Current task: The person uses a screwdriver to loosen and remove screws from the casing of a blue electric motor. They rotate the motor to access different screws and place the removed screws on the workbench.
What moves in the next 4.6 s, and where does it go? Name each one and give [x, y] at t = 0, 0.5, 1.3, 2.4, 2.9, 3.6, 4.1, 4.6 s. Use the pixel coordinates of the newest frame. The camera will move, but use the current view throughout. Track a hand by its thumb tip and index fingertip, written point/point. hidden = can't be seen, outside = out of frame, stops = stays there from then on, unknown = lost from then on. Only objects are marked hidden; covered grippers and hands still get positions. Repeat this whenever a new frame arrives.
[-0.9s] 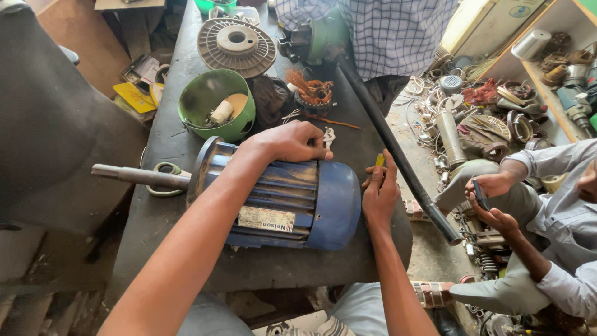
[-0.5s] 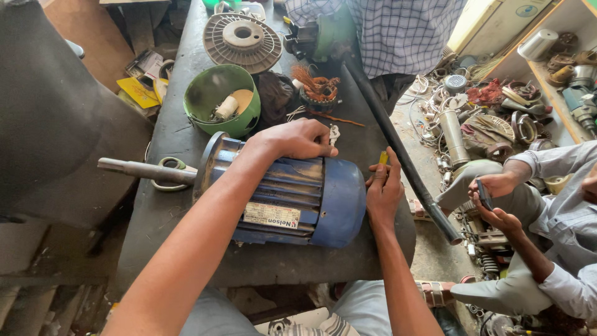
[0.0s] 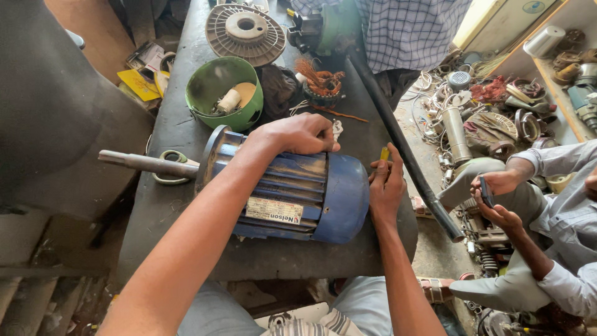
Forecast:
yellow-handled screwdriver: [384, 156] [384, 156] [386, 156] [386, 157] [387, 157] [382, 157] [383, 160] [363, 160]
left hand: [336, 151]/[322, 147] [336, 151]/[320, 148] [330, 147]/[336, 146] [332, 149]/[332, 148] [330, 141]/[329, 137] [309, 148]/[310, 150] [309, 142]/[307, 130] [285, 145]/[271, 136]
right hand: [382, 160]/[389, 144] [382, 161]/[389, 145] [384, 162]/[391, 145] [384, 162]/[391, 145] [384, 162]/[391, 145] [378, 165]/[385, 148] [377, 172]/[385, 157] [360, 169]/[367, 158]

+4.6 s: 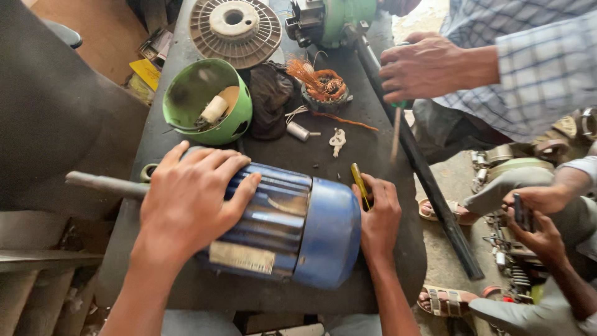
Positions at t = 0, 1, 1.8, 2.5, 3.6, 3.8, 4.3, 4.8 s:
blue motor fan cover: [330, 233] [331, 231] [334, 227] [339, 237] [330, 228] [338, 230] [329, 227] [359, 248]
yellow-handled screwdriver: [358, 180] hidden [303, 177] stops
left hand: [253, 177]/[241, 162] [250, 173]/[236, 162] [236, 175]/[228, 162] [238, 181]/[233, 164] [243, 175]/[238, 166] [245, 174]/[239, 163] [238, 175]/[235, 168] [235, 180]/[237, 170]
right hand: [356, 188]/[365, 175] [326, 274]/[321, 184] [326, 275]/[340, 176] [329, 286]/[348, 186] [327, 270]/[342, 174] [332, 276]/[352, 179] [331, 282]/[340, 167] [344, 304]/[377, 200]

